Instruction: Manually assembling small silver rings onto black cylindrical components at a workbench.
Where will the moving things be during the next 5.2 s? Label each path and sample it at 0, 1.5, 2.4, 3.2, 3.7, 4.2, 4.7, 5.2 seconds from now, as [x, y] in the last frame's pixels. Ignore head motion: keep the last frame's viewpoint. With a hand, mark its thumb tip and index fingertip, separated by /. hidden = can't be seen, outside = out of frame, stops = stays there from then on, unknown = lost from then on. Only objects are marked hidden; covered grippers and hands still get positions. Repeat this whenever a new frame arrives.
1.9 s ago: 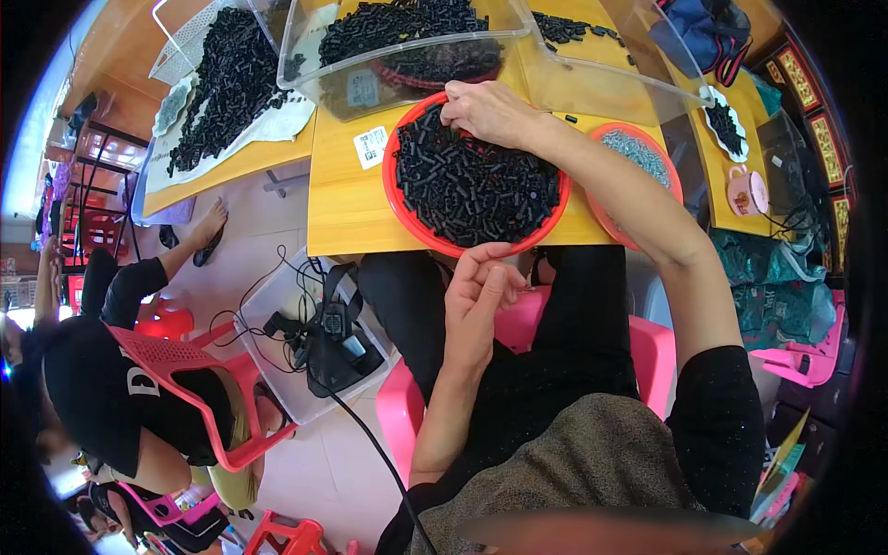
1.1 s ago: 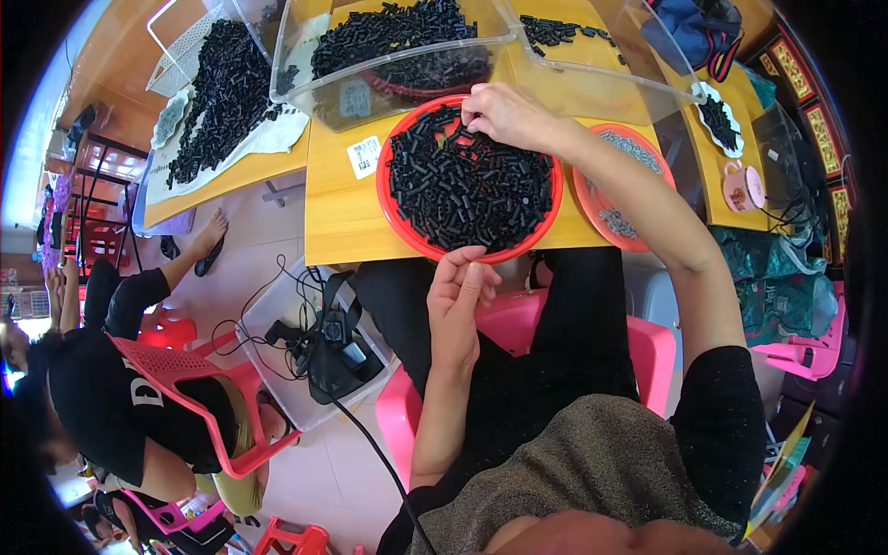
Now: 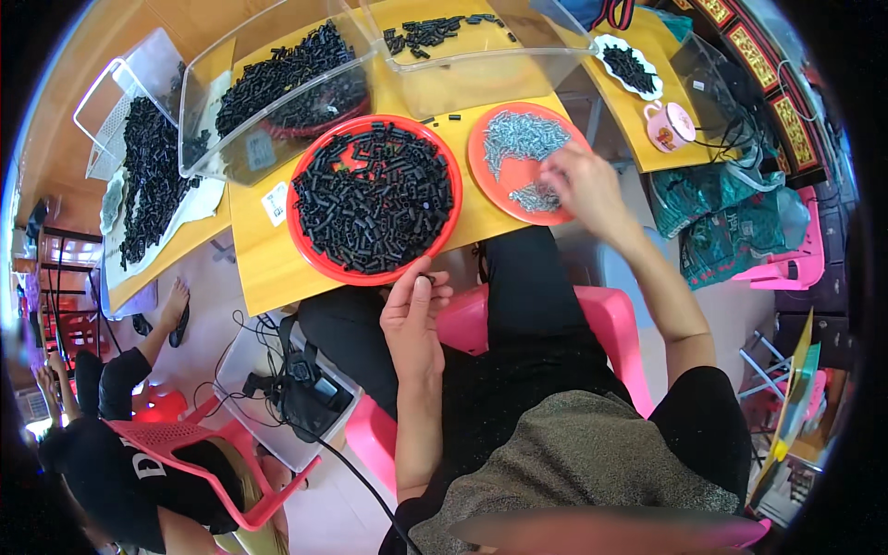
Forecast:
black plastic cylinder: [425, 279] [420, 276] [431, 280] [418, 285] [405, 279] stops
small silver spring: hidden [453, 264] [434, 278] hidden hidden hidden hidden hidden
left hand: [421, 280]/[424, 260] [409, 281]/[412, 265] [423, 284]/[429, 272] [408, 287]/[411, 271] [394, 282]/[385, 253] stops
right hand: [550, 177]/[551, 172] [465, 269]/[465, 264] [449, 273]/[432, 248] [433, 285]/[424, 269] [389, 159]/[370, 151] [432, 198]/[408, 193] [386, 132]/[387, 133] [376, 160]/[377, 153]

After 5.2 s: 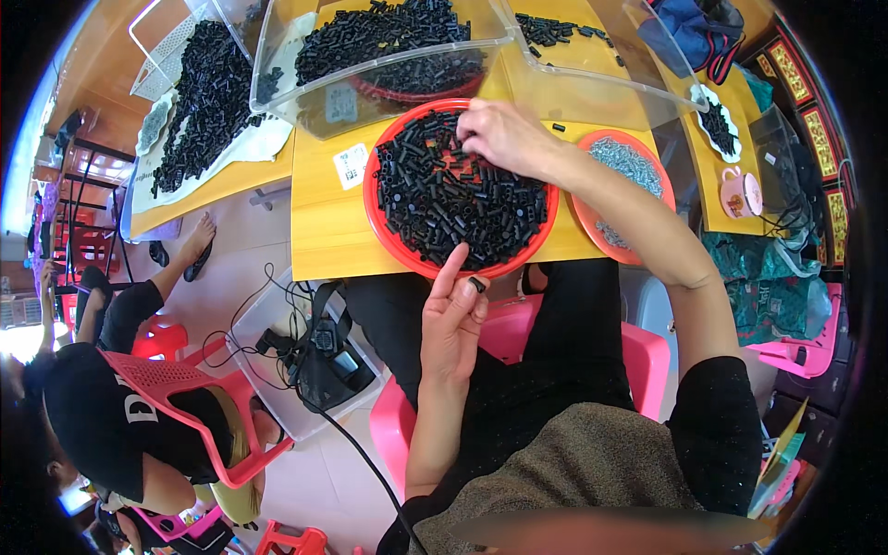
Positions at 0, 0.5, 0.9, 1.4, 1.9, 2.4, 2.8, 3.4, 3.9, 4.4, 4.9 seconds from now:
handful of black plastic parts: hidden hidden hidden hidden hidden [389, 57] [400, 35] [485, 135] hidden hidden hidden
right hand: [468, 149]/[470, 141] [501, 196]/[497, 165] [487, 133]/[477, 128] [467, 160]/[457, 151] [452, 1]/[441, 4] [398, 90]/[375, 70] [378, 43]/[390, 40] [460, 152]/[479, 158] [485, 139]/[486, 152] [497, 133]/[484, 135] [498, 173]/[493, 163]

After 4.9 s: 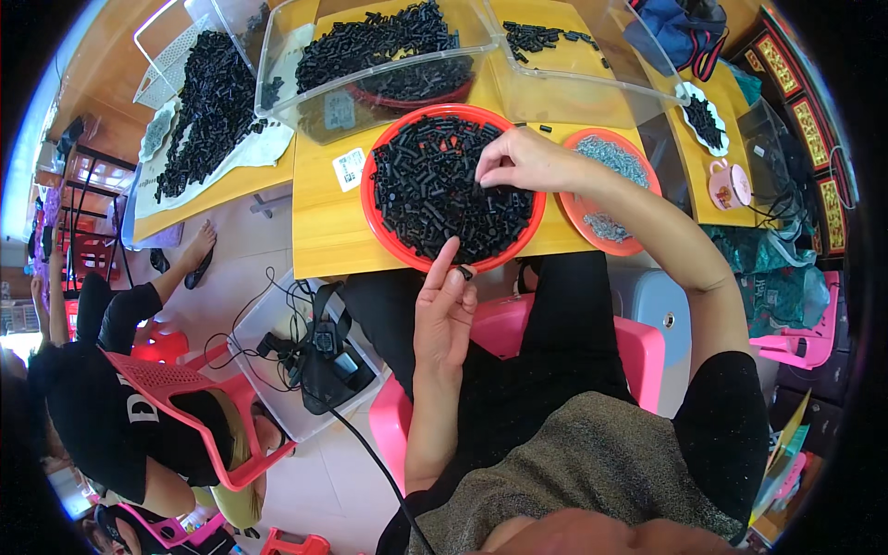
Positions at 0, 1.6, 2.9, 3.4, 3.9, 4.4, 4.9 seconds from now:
black plastic cylinder: [463, 272] [469, 269] [474, 278] [480, 280] [512, 299] [518, 312] [525, 325]
small black end cap: hidden [496, 228] [488, 283] [490, 290] [517, 309] hidden hidden
left hand: [456, 273]/[453, 242] [461, 274]/[462, 253] [471, 282]/[464, 265] [476, 282]/[472, 266] [507, 293]/[502, 271] [530, 318]/[539, 318] [544, 341]/[529, 292]
right hand: [493, 172]/[489, 163] [507, 229]/[508, 220] [501, 290]/[506, 279] [504, 298]/[505, 278] [529, 320]/[522, 288] [541, 333]/[544, 295] [533, 337]/[533, 305]

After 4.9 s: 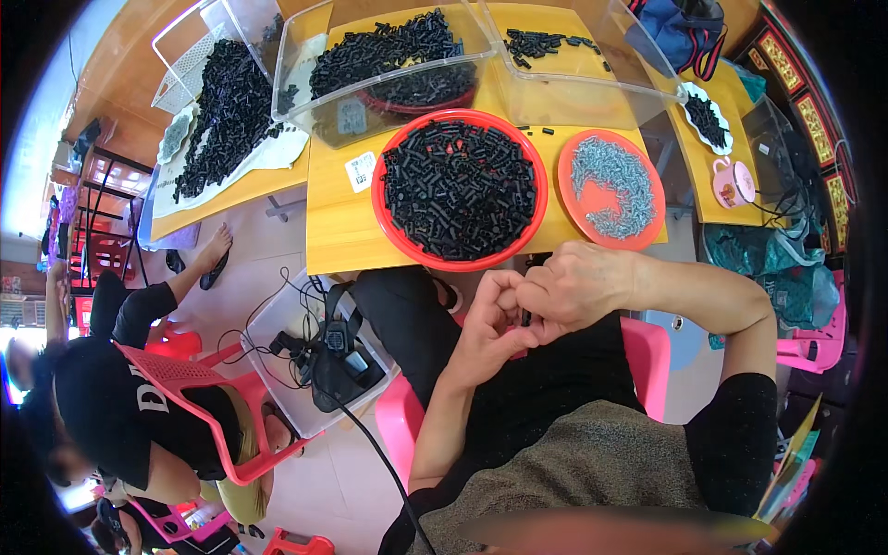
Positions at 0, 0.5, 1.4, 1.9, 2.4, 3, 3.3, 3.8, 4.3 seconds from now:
black plastic cylinder: [526, 318] [543, 8] hidden hidden hidden hidden hidden hidden hidden
black plastic cylinder: hidden hidden [457, 243] [489, 274] [489, 273] [484, 273] [481, 273] [478, 272] [465, 266]
small silver spring: hidden hidden hidden hidden hidden [505, 280] [493, 277] [485, 276] hidden
left hand: [544, 332]/[530, 286] [499, 283]/[486, 249] [468, 274]/[453, 246] [485, 279]/[482, 258] [478, 278]/[483, 257] [473, 277]/[475, 255] [478, 278]/[474, 261] [472, 277]/[473, 258] [453, 270]/[458, 252]
right hand: [534, 329]/[534, 298] [533, 32]/[548, 25] [468, 235]/[470, 228] [600, 194]/[603, 192] [605, 191]/[609, 191] [523, 292]/[531, 281] [510, 287]/[517, 279] [497, 280]/[510, 267] [510, 187]/[513, 181]

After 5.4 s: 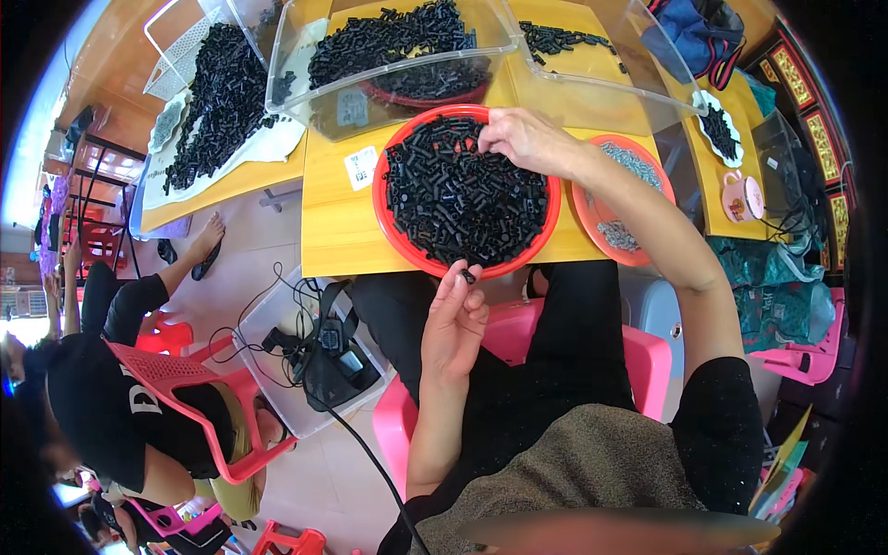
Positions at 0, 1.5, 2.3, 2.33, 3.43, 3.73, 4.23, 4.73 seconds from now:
black plastic cylinder: [468, 276] [465, 279] [467, 277] [466, 277] [475, 283] [477, 288] [486, 293] [519, 304]
small black end cap: hidden hidden hidden hidden [491, 288] [490, 295] [495, 301] [523, 315]
left hand: [455, 281]/[460, 262] [453, 283]/[455, 262] [452, 282]/[457, 262] [452, 281]/[457, 262] [467, 289]/[464, 268] [467, 290]/[463, 272] [473, 292]/[473, 271] [511, 302]/[523, 297]
right hand: [493, 145]/[487, 144] [468, 137]/[466, 132] [488, 169]/[486, 163] [488, 167]/[487, 162] [504, 290]/[493, 281] [501, 299]/[491, 294] [507, 307]/[509, 278] [532, 324]/[526, 289]

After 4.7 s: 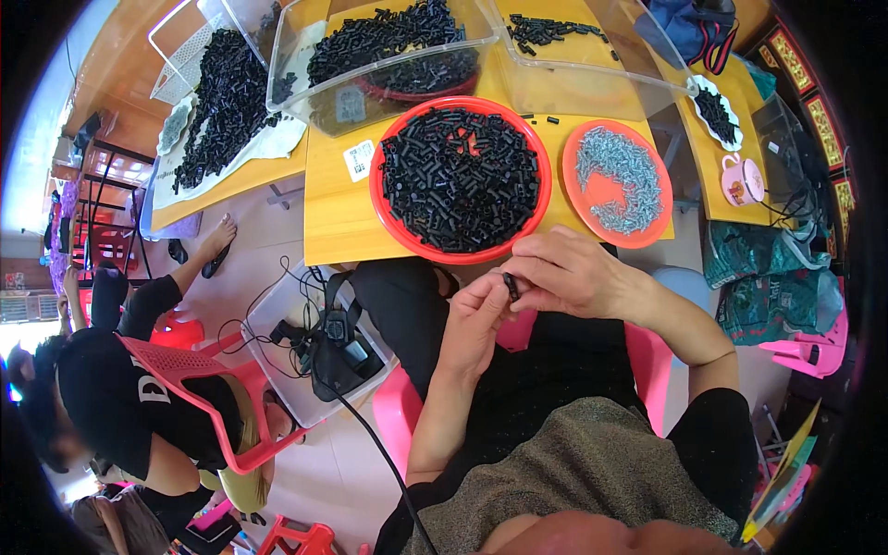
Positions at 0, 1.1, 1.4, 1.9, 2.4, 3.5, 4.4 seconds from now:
black plastic cylinder: [511, 284] hidden hidden [524, 312] outside hidden hidden
left hand: [503, 283]/[516, 279] [520, 322]/[532, 318] [532, 336]/[540, 330] [529, 316]/[523, 300] [487, 278]/[498, 270] [484, 273]/[480, 252] [484, 275]/[488, 254]
right hand: [523, 304]/[515, 268] [529, 334]/[541, 293] [537, 342]/[552, 300] [526, 327]/[532, 292] [523, 7]/outside [490, 262]/[492, 270] [591, 184]/[592, 180]

